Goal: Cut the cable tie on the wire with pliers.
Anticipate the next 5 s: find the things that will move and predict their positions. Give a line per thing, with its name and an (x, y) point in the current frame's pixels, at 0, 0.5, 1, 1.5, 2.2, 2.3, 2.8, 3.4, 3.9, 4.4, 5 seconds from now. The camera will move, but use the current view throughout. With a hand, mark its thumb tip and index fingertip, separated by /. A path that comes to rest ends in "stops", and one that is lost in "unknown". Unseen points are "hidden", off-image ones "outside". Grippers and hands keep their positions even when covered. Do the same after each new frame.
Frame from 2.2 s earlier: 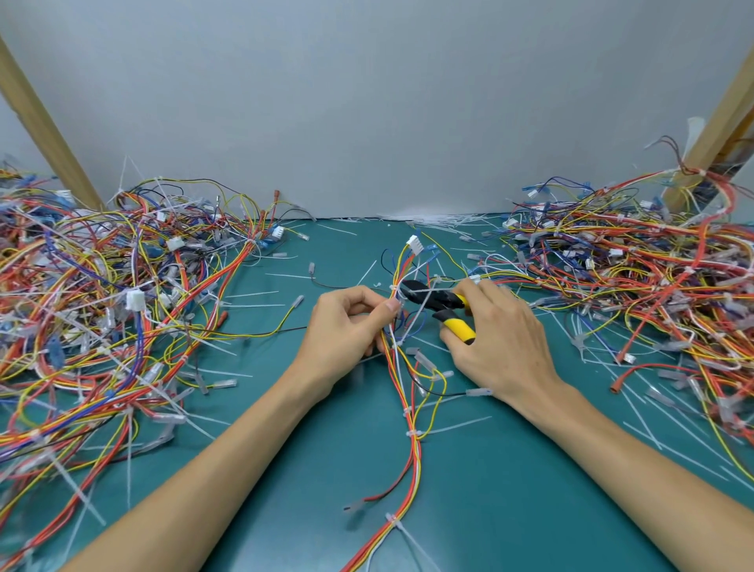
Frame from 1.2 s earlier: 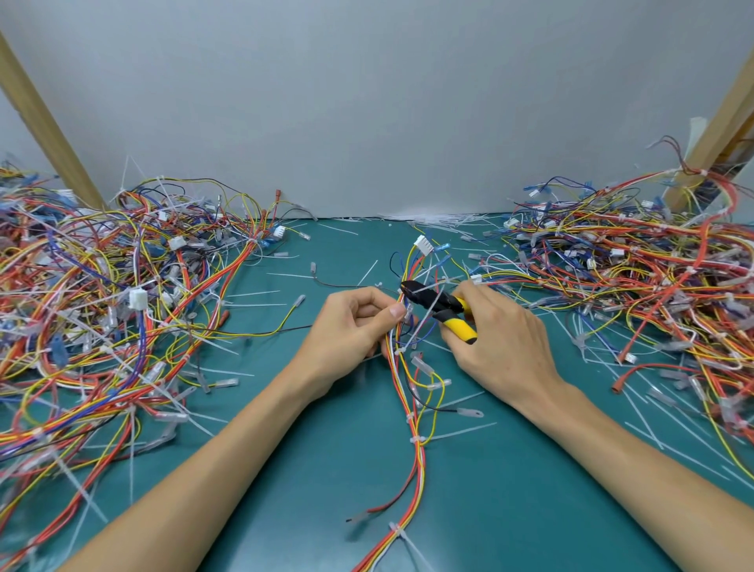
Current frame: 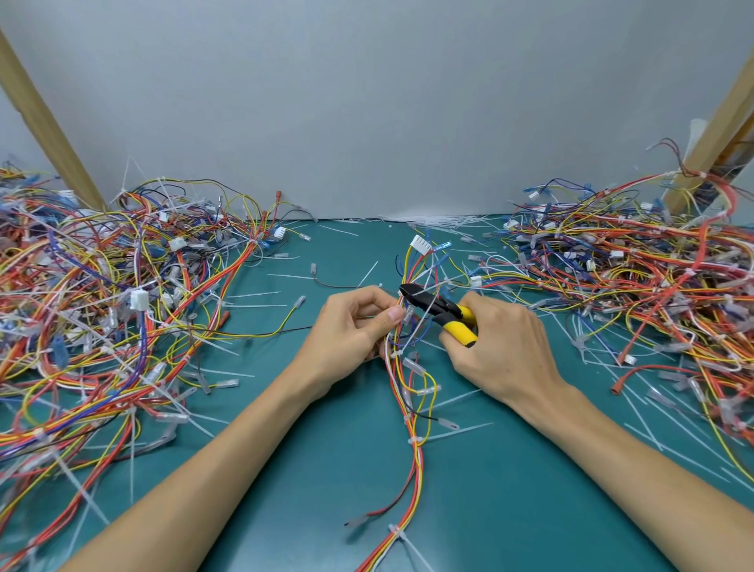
yellow-handled cutting pliers: (445, 313) (451, 311) (451, 313) (479, 293) (524, 282) (524, 282) (518, 287) (516, 282) (519, 282) (515, 284) (502, 285)
red and yellow wire harness with cable ties: (405, 399) (409, 401) (409, 401) (405, 390) (380, 389) (378, 390) (380, 397) (358, 373) (358, 367) stops
left hand: (403, 310)/(401, 320) (406, 311)/(403, 324) (408, 314)/(404, 325) (395, 299)/(394, 315) (374, 295)/(356, 272) (359, 294)/(347, 275) (395, 324)/(369, 344) (357, 308)/(362, 292) (352, 305)/(355, 289) (343, 297)/(357, 278) (355, 299)/(362, 272)
right hand: (442, 332)/(468, 329) (461, 331)/(481, 328) (453, 332)/(479, 333) (468, 304)/(488, 310) (497, 273)/(488, 300) (498, 275)/(489, 302) (492, 298)/(484, 307) (502, 267)/(481, 284) (516, 257)/(487, 290) (516, 258)/(486, 291) (490, 265)/(470, 295)

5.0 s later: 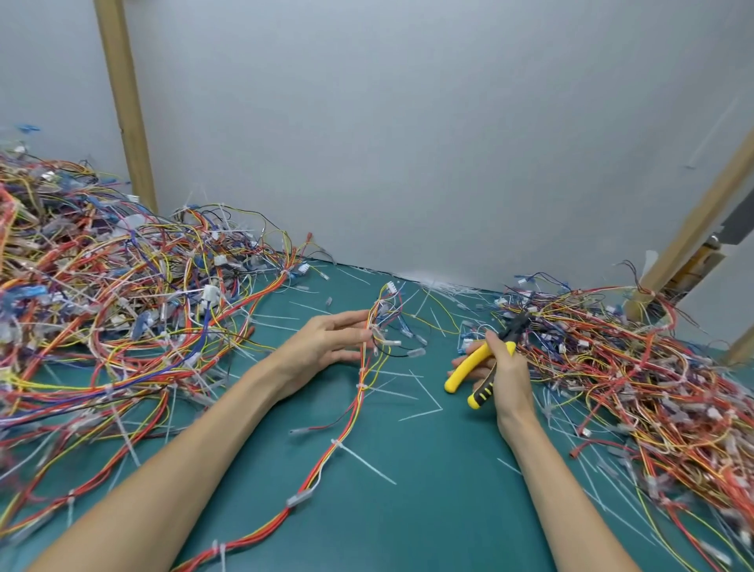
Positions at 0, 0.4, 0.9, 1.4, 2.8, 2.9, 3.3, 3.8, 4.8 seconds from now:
yellow-handled cutting pliers: (491, 351) (491, 353) (489, 354) (459, 349) (412, 339) stops
red and yellow wire harness with cable ties: (359, 399) (341, 403) (348, 395) (338, 388) (354, 383) (353, 384) (359, 390) (363, 396) (367, 397)
left hand: (376, 338)/(381, 318) (361, 362)/(370, 341) (363, 336)/(368, 342) (352, 323)/(365, 334) (371, 332)/(372, 352) (372, 332)/(373, 352) (377, 340)/(373, 364) (377, 347)/(373, 370) (370, 341)/(381, 354)
right hand: (484, 333)/(464, 355) (483, 335)/(462, 357) (480, 335)/(462, 360) (445, 346)/(433, 342) (414, 355)/(432, 332) (413, 355)/(432, 333) (408, 356)/(426, 336) (412, 361)/(432, 355) (413, 357)/(433, 356)

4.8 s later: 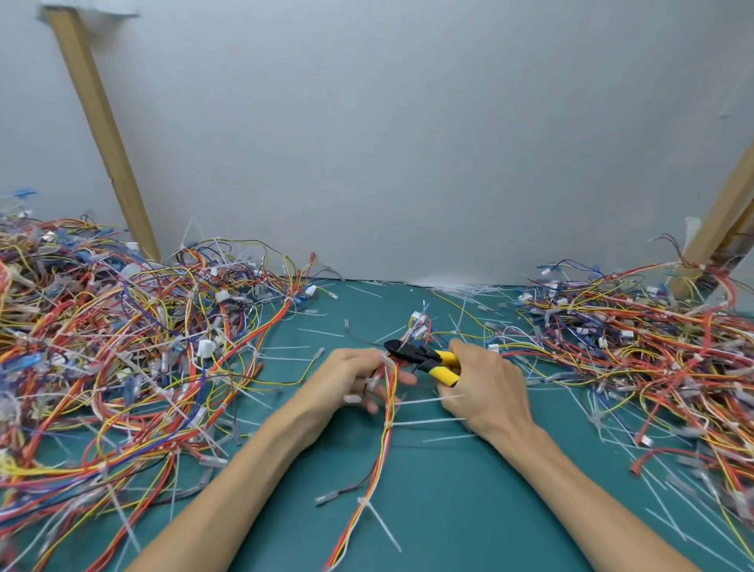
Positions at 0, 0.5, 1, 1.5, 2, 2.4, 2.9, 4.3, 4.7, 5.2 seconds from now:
left hand: (382, 363)/(397, 375) (382, 365)/(390, 359) (378, 366)/(388, 360) (377, 370)/(390, 369) (379, 369)/(396, 369) stops
right hand: (433, 373)/(454, 370) (425, 387)/(438, 361) (421, 393)/(430, 357) (430, 389)/(444, 376) (443, 396)/(447, 377) stops

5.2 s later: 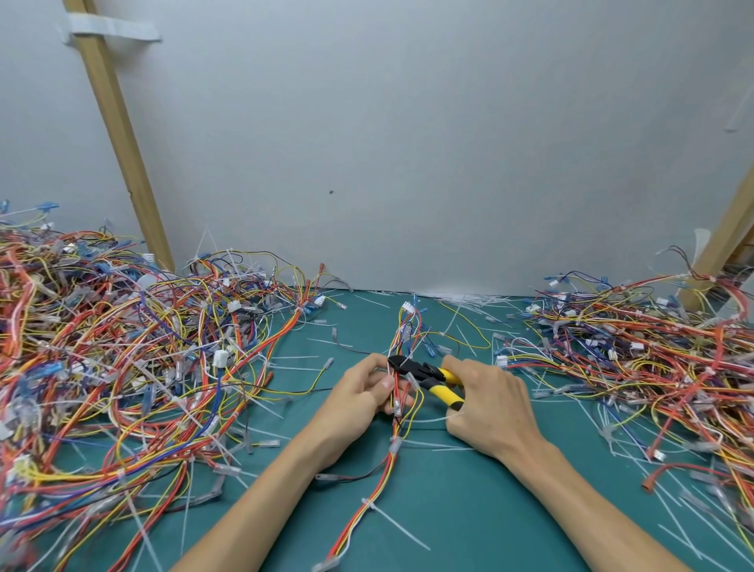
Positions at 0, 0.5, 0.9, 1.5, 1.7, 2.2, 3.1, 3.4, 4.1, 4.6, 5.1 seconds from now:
yellow-handled cutting pliers: (430, 376) (428, 373) (430, 377) (431, 377) (431, 376) (431, 377) (432, 376) (433, 379) (433, 378) (436, 377) (476, 349)
right hand: (454, 406)/(455, 388) (455, 407)/(437, 365) (453, 406)/(455, 388) (457, 406)/(457, 391) (457, 406)/(459, 392) (458, 406)/(456, 392) (458, 407)/(444, 373) (459, 403)/(460, 391) (458, 404)/(459, 392) (460, 406)/(460, 393) (479, 377)/(479, 364)

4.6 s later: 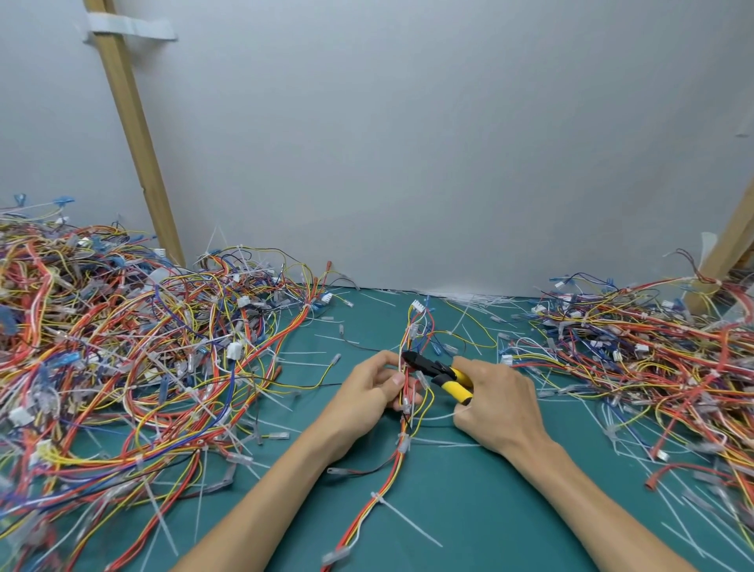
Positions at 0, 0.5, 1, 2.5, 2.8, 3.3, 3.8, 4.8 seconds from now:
yellow-handled cutting pliers: (443, 375) (483, 348) (485, 348) (517, 336) (525, 341) stops
red and yellow wire harness with cable ties: (404, 434) (403, 433) (402, 431) (405, 430) (403, 429) (430, 418) (420, 463) (381, 417)
left hand: (397, 377)/(411, 379) (403, 374)/(414, 375) (399, 375)/(414, 375) (401, 372)/(415, 365) (409, 366)/(423, 364) (424, 342)/(443, 356) (449, 390)/(417, 419) (414, 374)/(431, 382)
right hand: (466, 404)/(467, 391) (485, 375)/(486, 362) (482, 371)/(482, 352) (500, 331)/(493, 350) (520, 328)/(499, 335) (544, 327)/(501, 330) stops

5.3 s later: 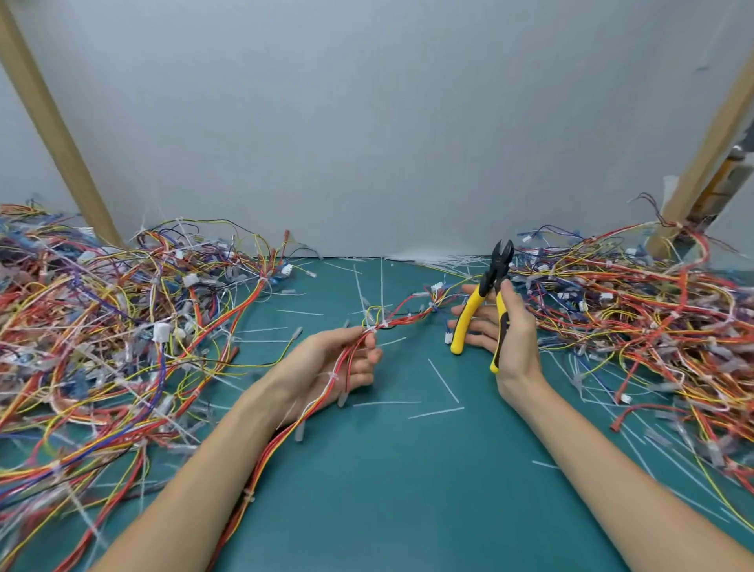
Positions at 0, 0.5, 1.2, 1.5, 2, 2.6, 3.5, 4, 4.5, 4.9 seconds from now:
yellow-handled cutting pliers: (487, 302) (483, 302) (420, 318) (416, 324) (414, 331) (414, 336) (407, 338) (410, 335) (416, 329) (415, 330)
red and yellow wire harness with cable ties: (333, 380) (322, 382) (318, 381) (324, 383) (322, 412) (371, 339) (373, 336) (372, 338) (355, 351) (341, 349)
left hand: (369, 330)/(372, 344) (355, 325)/(367, 337) (346, 312)/(360, 327) (357, 318)/(369, 335) (370, 332)/(371, 351) (366, 337)/(370, 354) (362, 335)/(364, 308) (363, 335)/(344, 332) (371, 343)/(351, 361) (364, 331)/(359, 361)
right hand: (502, 281)/(459, 291) (496, 281)/(456, 290) (409, 331)/(428, 308) (405, 336)/(420, 315) (403, 340)/(417, 320) (402, 345)/(423, 339) (398, 349)/(422, 335) (400, 346)/(423, 334) (403, 337)/(424, 330) (403, 338)/(424, 332)

